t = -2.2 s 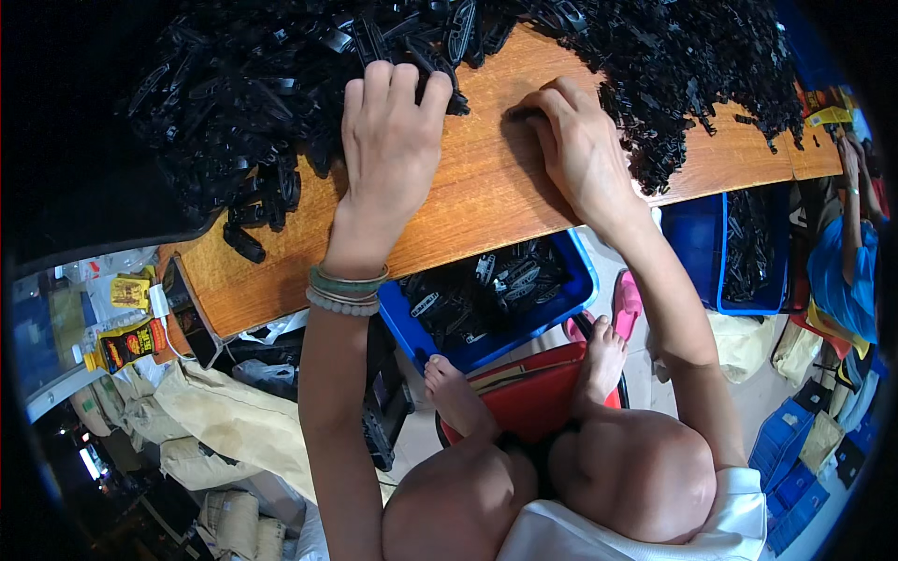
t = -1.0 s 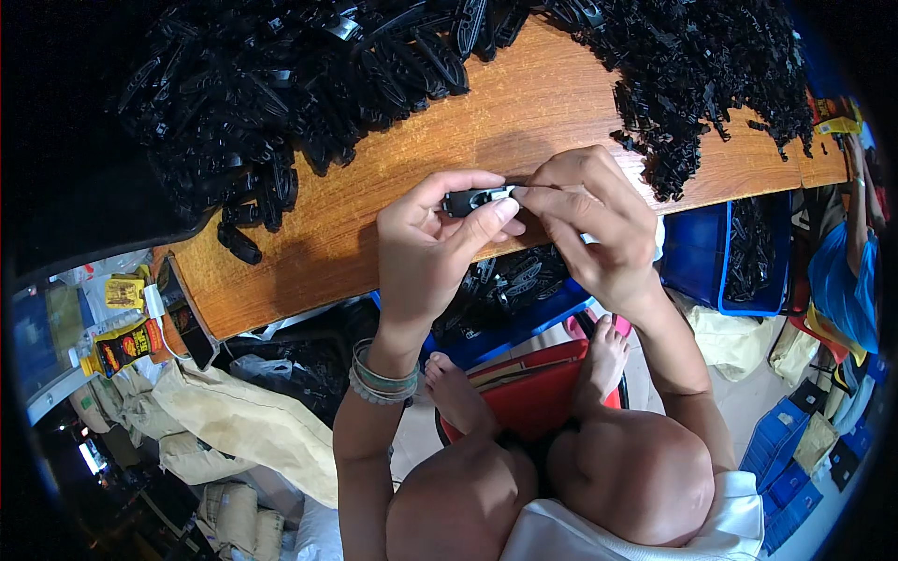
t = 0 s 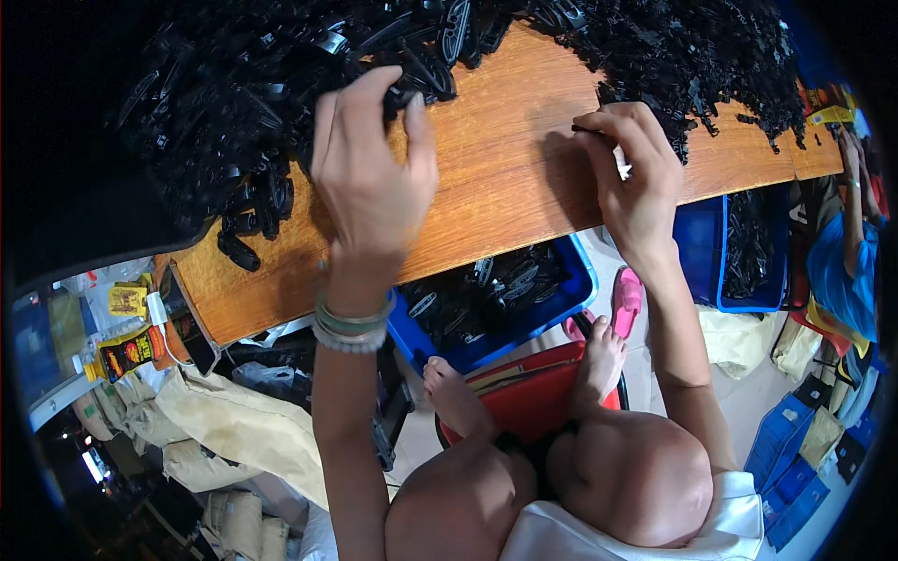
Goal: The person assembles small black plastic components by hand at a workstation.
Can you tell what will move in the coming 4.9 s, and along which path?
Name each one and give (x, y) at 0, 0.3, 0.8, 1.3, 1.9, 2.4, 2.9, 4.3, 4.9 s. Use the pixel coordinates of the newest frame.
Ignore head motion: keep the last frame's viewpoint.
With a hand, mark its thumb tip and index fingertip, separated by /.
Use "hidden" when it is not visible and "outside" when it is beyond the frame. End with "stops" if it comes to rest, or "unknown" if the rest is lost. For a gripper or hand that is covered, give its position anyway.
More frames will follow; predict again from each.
black oval plastic shell: (394, 101) (485, 174) (518, 208) (493, 211) hidden hidden hidden hidden hidden
small black plastic clip: (585, 129) (556, 159) (526, 194) hidden hidden hidden hidden hidden hidden
black oval plastic shell: hidden hidden hidden hidden hidden hidden (431, 138) (503, 212) hidden
black oval plastic shell: (455, 28) (455, 28) (455, 28) (455, 28) (455, 28) (459, 31) (417, 102) (409, 115) (420, 100)
left hand: (414, 110)/(409, 77) (487, 195)/(472, 154) (525, 222)/(513, 163) (506, 223)/(503, 193) (474, 131)/(454, 90) (471, 119)/(463, 77) (427, 156)/(417, 130) (514, 225)/(509, 192) (420, 132)/(409, 110)
right hand: (587, 135)/(584, 118) (579, 155)/(563, 129) (557, 196)/(547, 175) (536, 211)/(535, 184) (652, 209)/(655, 185) (583, 167)/(578, 120) (599, 153)/(578, 131) (538, 221)/(537, 195) (547, 162)/(550, 140)

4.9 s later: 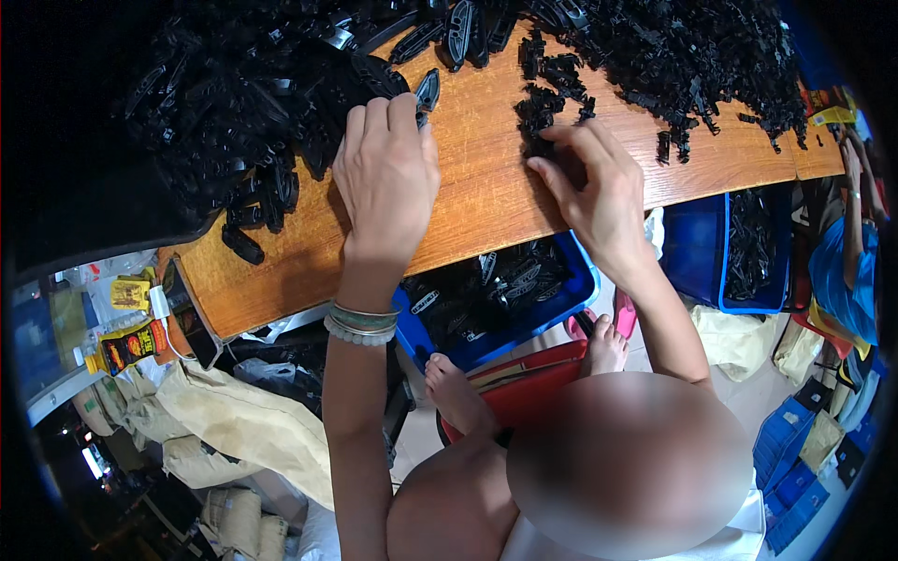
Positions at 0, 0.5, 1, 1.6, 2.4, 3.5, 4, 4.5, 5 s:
black oval plastic shell: (425, 97) (489, 184) (509, 209) hidden hidden hidden hidden hidden hidden
black oval plastic shell: hidden hidden hidden hidden (531, 191) (494, 273) hidden hidden hidden
small black plastic clip: hidden hidden (548, 141) (544, 135) (551, 162) hidden hidden hidden hidden
black oval plastic shell: hidden hidden hidden (409, 96) (420, 111) (420, 111) (461, 148) (497, 186) (509, 214)
small black plastic clip: hidden hidden hidden hidden hidden hidden (554, 137) (522, 177) hidden
left hand: (425, 128)/(414, 106) (491, 206)/(489, 167) (514, 225)/(517, 205) (386, 157)/(410, 97) (511, 210)/(508, 174) (447, 159)/(423, 160) (463, 167)/(439, 154) (511, 206)/(506, 174) (514, 212)/(522, 186)
right hand: (549, 158)/(553, 137) (537, 188)/(531, 170) (540, 222)/(536, 187) (555, 162)/(538, 137) (576, 179)/(569, 154) (536, 248)/(524, 226) (566, 134)/(553, 118) (548, 180)/(543, 162) (559, 220)/(558, 191)

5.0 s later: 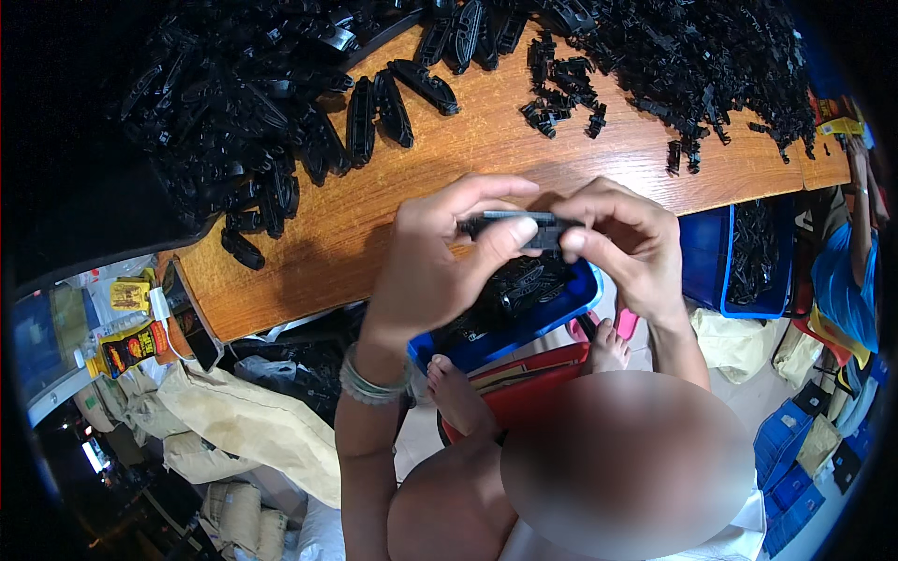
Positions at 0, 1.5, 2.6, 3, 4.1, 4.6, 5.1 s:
black oval plastic shell: (425, 86) (509, 174) (509, 215) (508, 295) hidden hidden hidden
black oval plastic shell: (393, 108) (393, 108) (393, 108) (393, 108) (502, 188) (502, 200) hidden
black oval plastic shell: (361, 121) (361, 121) (361, 121) (361, 121) (361, 121) (361, 121) (385, 84)
left hand: (521, 223)/(530, 196) (509, 193)/(500, 152) (515, 227)/(509, 195) (415, 144)/(404, 142) (507, 203)/(501, 167) (513, 210)/(503, 185) (382, 118)/(371, 92)
right hand: (565, 231)/(566, 201) (567, 159)/(562, 145) (549, 222)/(544, 191) (540, 249)/(526, 234) (551, 183)/(549, 155) (541, 197)/(537, 167) (563, 111)/(561, 95)

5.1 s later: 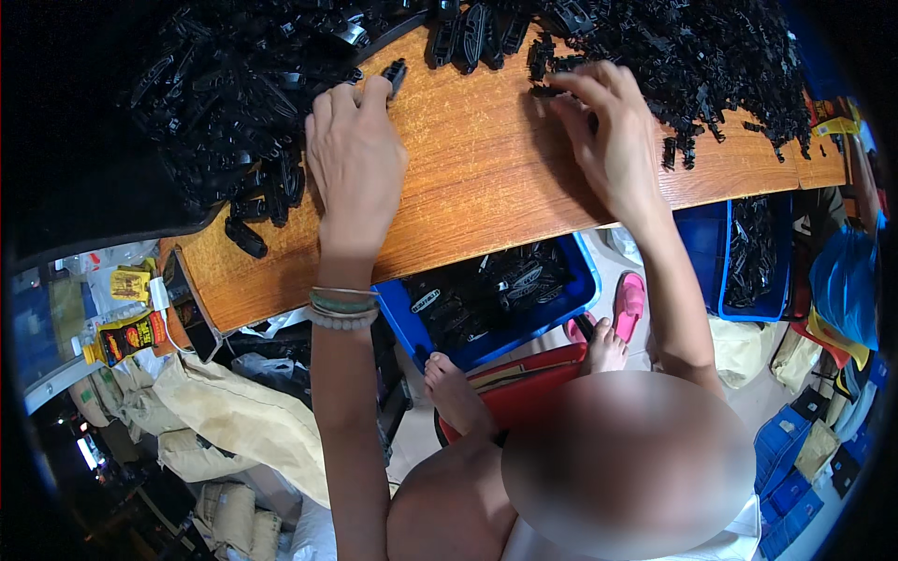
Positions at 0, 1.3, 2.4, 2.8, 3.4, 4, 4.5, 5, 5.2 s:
black oval plastic shell: (390, 80) (477, 159) hidden hidden hidden hidden hidden hidden hidden
black oval plastic shell: hidden hidden (423, 81) (505, 133) (492, 174) (509, 202) hidden hidden hidden
black oval plastic shell: hidden hidden (447, 99) (403, 120) (403, 120) (403, 120) (418, 103) (487, 172) (511, 177)
small black plastic clip: hidden hidden hidden (576, 95) (576, 95) (576, 95) (572, 94) (553, 134) (537, 157)
left hand: (386, 113)/(376, 87) (495, 170)/(491, 144) (443, 116)/(423, 95) (514, 170)/(502, 153) (508, 188)/(499, 160) (507, 216)/(515, 184) (410, 119)/(408, 88) (505, 191)/(492, 155) (522, 200)/(513, 160)
right hand: (563, 108)/(561, 93) (520, 175)/(516, 150) (585, 77)/(586, 64) (529, 143)/(523, 117) (547, 180)/(536, 162) (542, 214)/(532, 181) (579, 119)/(575, 105) (568, 123)/(543, 96) (557, 161)/(548, 137)

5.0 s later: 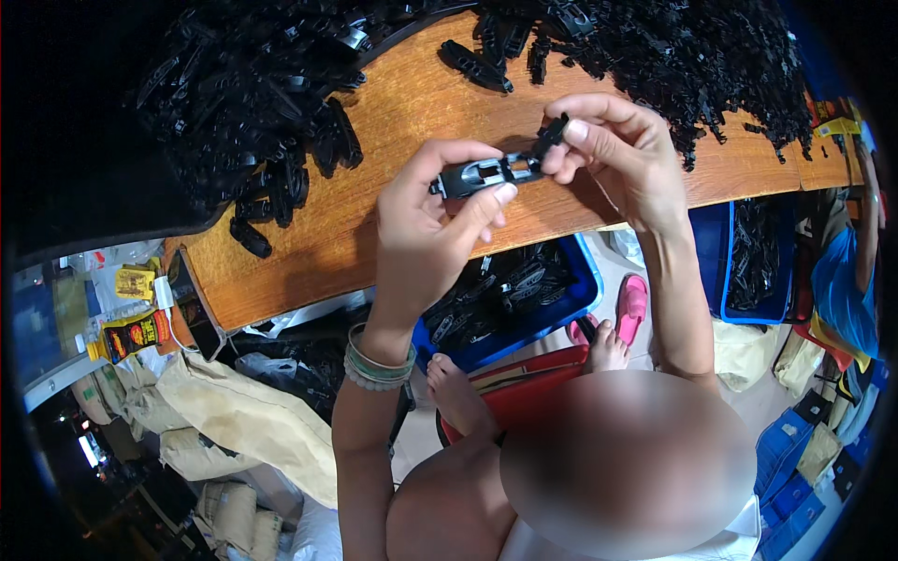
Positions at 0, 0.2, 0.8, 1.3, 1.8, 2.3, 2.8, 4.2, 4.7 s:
black oval plastic shell: (487, 174) (510, 179) (526, 192) (522, 190) hidden hidden hidden hidden hidden
small black plastic clip: (550, 136) (533, 159) (547, 181) hidden hidden hidden hidden hidden hidden
black oval plastic shell: (476, 67) (476, 67) (476, 67) (476, 67) (489, 82) (498, 144) (524, 187) hidden hidden
small black plastic clip: (580, 131) (580, 131) (580, 131) (580, 131) (577, 125) (560, 148) (540, 176) hidden hidden
black oval plastic shell: hidden hidden hidden hidden hidden (491, 46) (491, 46) (455, 94) (499, 165)
small black plastic clip: hidden hidden hidden hidden hidden hidden hidden (539, 85) (524, 146)
left hand: (505, 193)/(493, 157) (522, 201)/(513, 162) (527, 210)/(507, 176) (521, 203)/(514, 174) (466, 91)/(465, 60) (497, 163)/(500, 132) (538, 209)/(528, 164) (460, 116)/(432, 96) (496, 184)/(489, 152)
right hand: (567, 125)/(542, 99) (555, 163)/(547, 140) (572, 189)/(566, 168) (558, 199)/(553, 171) (585, 133)/(585, 116) (584, 146)/(571, 123) (568, 179)/(559, 160) (556, 96)/(554, 83) (551, 148)/(543, 134)

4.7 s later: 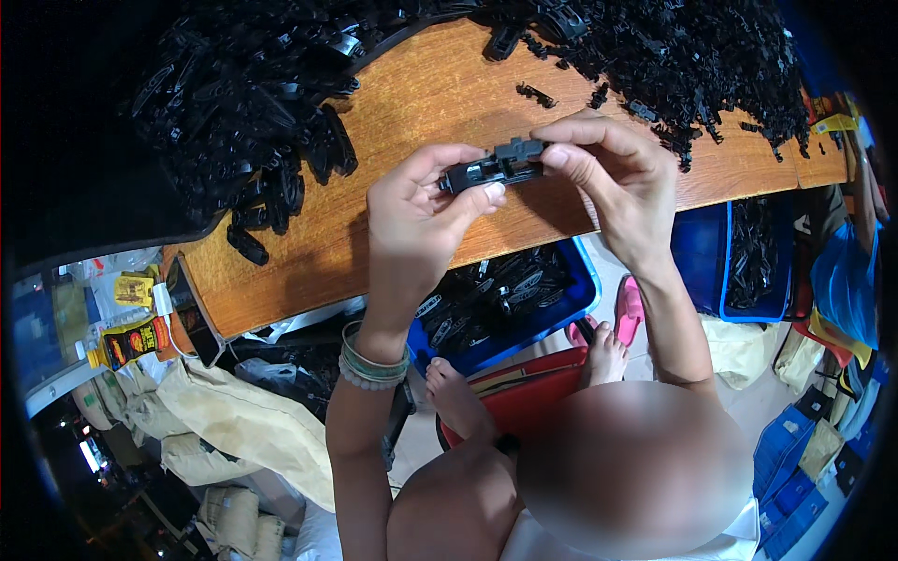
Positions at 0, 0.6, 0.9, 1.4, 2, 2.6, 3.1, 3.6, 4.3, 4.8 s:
black oval plastic shell: (494, 170) (495, 192) (495, 294) hidden hidden hidden hidden hidden hidden hidden
black oval plastic shell: (338, 140) (338, 140) (338, 140) (415, 164) (492, 187) (470, 186) hidden hidden hidden hidden
small black plastic clip: (536, 95) (536, 95) (536, 95) (527, 107) (507, 173) hidden hidden hidden hidden hidden
black oval plastic shell: hidden hidden hidden hidden hidden hidden hidden (512, 38) (484, 157) (519, 188)
small black plastic clip: hidden hidden hidden hidden hidden hidden hidden hidden (547, 135) (516, 164)
left hand: (492, 189)/(484, 156) (503, 207)/(501, 182) (382, 153)/(367, 141) (420, 180)/(394, 170) (502, 202)/(468, 129) (485, 201)/(463, 172) (511, 174)/(508, 146) (506, 61)/(504, 35) (486, 173)/(475, 145) (515, 199)/(497, 146)
right hand: (546, 152)/(538, 138) (528, 199)/(522, 166) (529, 280)/(515, 264) (552, 113)/(546, 95) (536, 183)/(521, 158) (524, 203)/(519, 158) (538, 296)/(518, 276) (593, 118)/(580, 101) (565, 138)/(558, 118) (545, 168)/(536, 147)

